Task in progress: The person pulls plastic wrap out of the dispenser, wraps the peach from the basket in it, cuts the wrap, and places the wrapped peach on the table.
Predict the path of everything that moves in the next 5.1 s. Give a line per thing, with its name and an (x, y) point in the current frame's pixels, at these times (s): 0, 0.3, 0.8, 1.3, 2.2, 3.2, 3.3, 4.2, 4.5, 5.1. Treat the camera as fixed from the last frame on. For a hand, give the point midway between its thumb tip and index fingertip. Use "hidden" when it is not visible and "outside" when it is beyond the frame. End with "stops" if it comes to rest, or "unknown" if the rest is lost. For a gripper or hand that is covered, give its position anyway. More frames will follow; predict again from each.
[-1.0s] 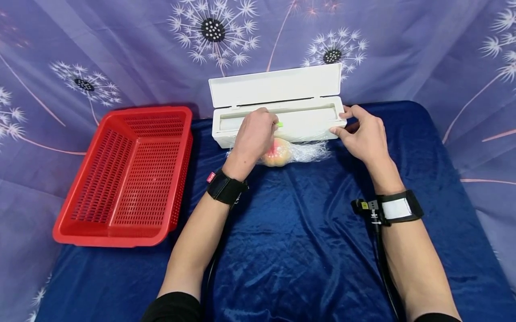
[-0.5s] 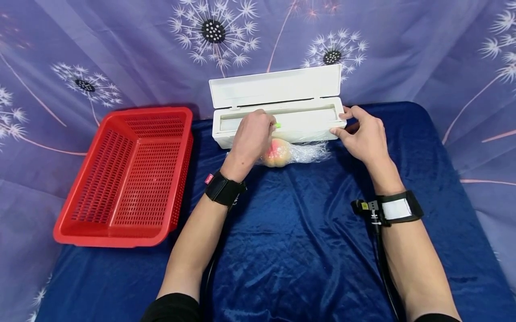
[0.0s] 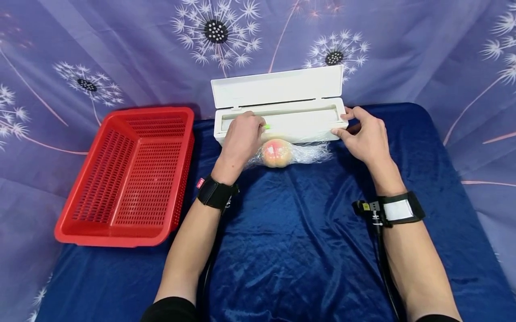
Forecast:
green slide cutter: (265, 127) (258, 128) (249, 129) (243, 129) (228, 130) (220, 131) stops
left hand: (266, 129) (259, 129) (249, 129) (244, 129) (228, 130) (220, 130) (219, 130) (219, 127) (257, 131) (273, 132)

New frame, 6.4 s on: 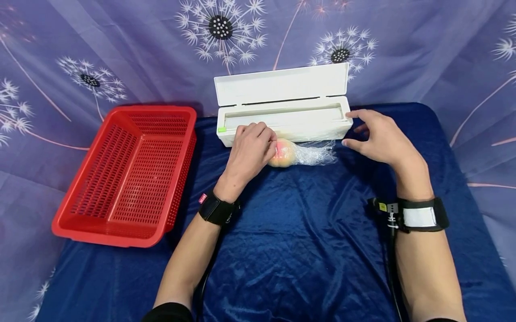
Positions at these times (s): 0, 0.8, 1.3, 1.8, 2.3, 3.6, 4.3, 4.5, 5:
peach: (281, 153) (281, 157) (279, 160) (280, 161) (281, 161) (283, 144) (286, 132) (287, 131) (281, 134)
sheet of clear plastic wrap: (290, 153) (287, 156) (283, 159) (283, 159) (285, 159) (287, 146) (283, 131) (284, 129) (276, 130)
left hand: (276, 140) (276, 150) (275, 158) (275, 160) (276, 162) (275, 156) (275, 144) (274, 140) (269, 138)
right hand: (347, 126) (288, 153) (287, 163) (288, 158) (286, 165) (288, 146) (292, 135) (294, 134) (284, 141)

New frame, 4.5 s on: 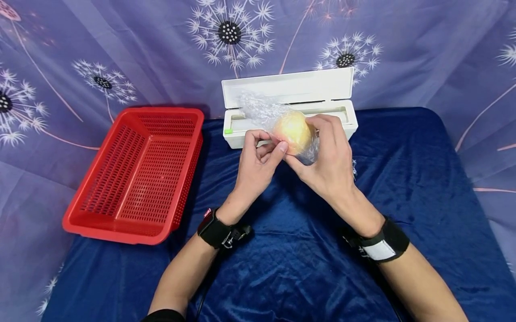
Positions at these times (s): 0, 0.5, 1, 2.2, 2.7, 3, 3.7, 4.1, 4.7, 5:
peach: (293, 133) (287, 135) (290, 129) (285, 137) (284, 140) (279, 143) (269, 141) (277, 144) (277, 142) (280, 146)
sheet of clear plastic wrap: (290, 131) (283, 131) (285, 126) (282, 134) (281, 138) (278, 141) (273, 162) (281, 165) (285, 158) (289, 152)
left hand: (279, 142) (275, 139) (275, 142) (282, 141) (281, 143) (278, 144) (262, 142) (271, 144) (272, 143) (275, 145)
right hand: (300, 136) (290, 142) (298, 138) (297, 148) (293, 152) (292, 150) (298, 146) (294, 167) (301, 168) (310, 164)

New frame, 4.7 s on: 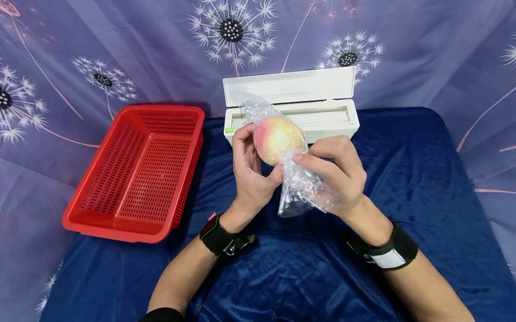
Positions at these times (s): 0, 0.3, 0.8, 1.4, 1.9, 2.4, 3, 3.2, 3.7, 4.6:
peach: (279, 141) (281, 145) (287, 147) (294, 152) (297, 153) (299, 156) (302, 166) (300, 167) (279, 160) (283, 163)
sheet of clear plastic wrap: (287, 157) (291, 151) (300, 147) (304, 148) (301, 151) (301, 153) (306, 171) (306, 173) (292, 173) (294, 172)
left hand: (273, 142) (277, 144) (284, 145) (290, 147) (293, 148) (296, 151) (302, 154) (301, 157) (279, 149) (284, 153)
right hand: (303, 167) (313, 164) (314, 138) (318, 126) (313, 124) (313, 121) (309, 138) (314, 137) (304, 155) (303, 166)

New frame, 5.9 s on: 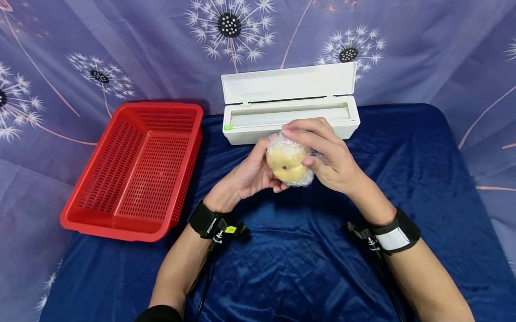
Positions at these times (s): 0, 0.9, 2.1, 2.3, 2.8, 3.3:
peach: (289, 160) (300, 166) (284, 157) (287, 159) stops
sheet of clear plastic wrap: (291, 160) (301, 165) (287, 157) stops
left hand: (290, 148) (295, 156) (287, 159) (284, 162) stops
right hand: (297, 148) (316, 138) (305, 149) (304, 152) (301, 152) (297, 162)

